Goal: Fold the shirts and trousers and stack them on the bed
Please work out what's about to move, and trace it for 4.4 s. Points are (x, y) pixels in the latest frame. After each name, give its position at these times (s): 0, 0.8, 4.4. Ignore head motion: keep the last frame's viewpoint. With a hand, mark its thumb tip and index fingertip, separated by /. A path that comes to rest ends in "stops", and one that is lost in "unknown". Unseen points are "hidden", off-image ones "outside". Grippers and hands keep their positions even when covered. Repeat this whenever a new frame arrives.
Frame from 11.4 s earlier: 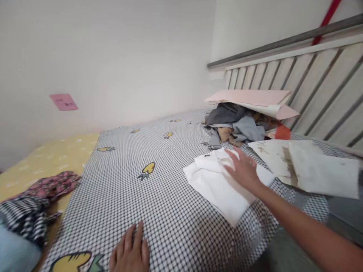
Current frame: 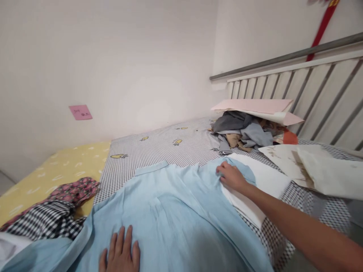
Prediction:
light blue shirt: (173, 223) (168, 230) outside
left hand: (131, 246)/(129, 228) (132, 247)/(130, 228) outside
right hand: (224, 176)/(216, 171) (186, 205)/(182, 194) (187, 196)/(186, 195)

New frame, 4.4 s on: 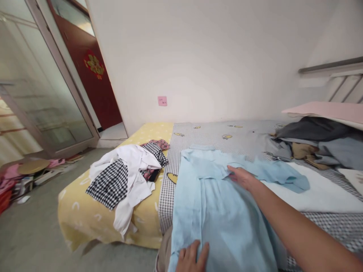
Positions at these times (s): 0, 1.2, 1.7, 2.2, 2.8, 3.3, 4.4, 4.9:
light blue shirt: (221, 208) (222, 206) (224, 201) (230, 193) (223, 177) (228, 181) (224, 191) (223, 187)
left hand: (201, 264)/(210, 244) (169, 247)/(167, 256) unknown
right hand: (227, 163)/(226, 164) (197, 248)/(198, 248) (215, 227)/(212, 225) (202, 214)/(198, 216) (179, 164)/(179, 158) (177, 160)/(179, 155) (251, 167)/(253, 166) (255, 146)/(260, 147)

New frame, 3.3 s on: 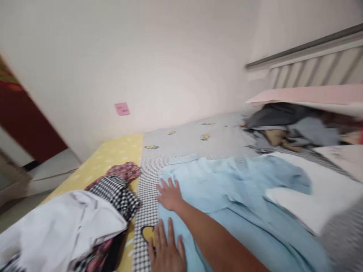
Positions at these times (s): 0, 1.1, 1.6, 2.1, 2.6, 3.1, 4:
light blue shirt: (233, 208) (233, 226) (231, 222) (233, 231) (228, 229) (229, 229) (236, 225)
right hand: (157, 197)/(158, 186) (254, 179)/(254, 177) (251, 151)/(259, 152) (193, 161)/(195, 159) (192, 169)/(191, 164) (185, 176)/(186, 171) (187, 208)/(182, 192)

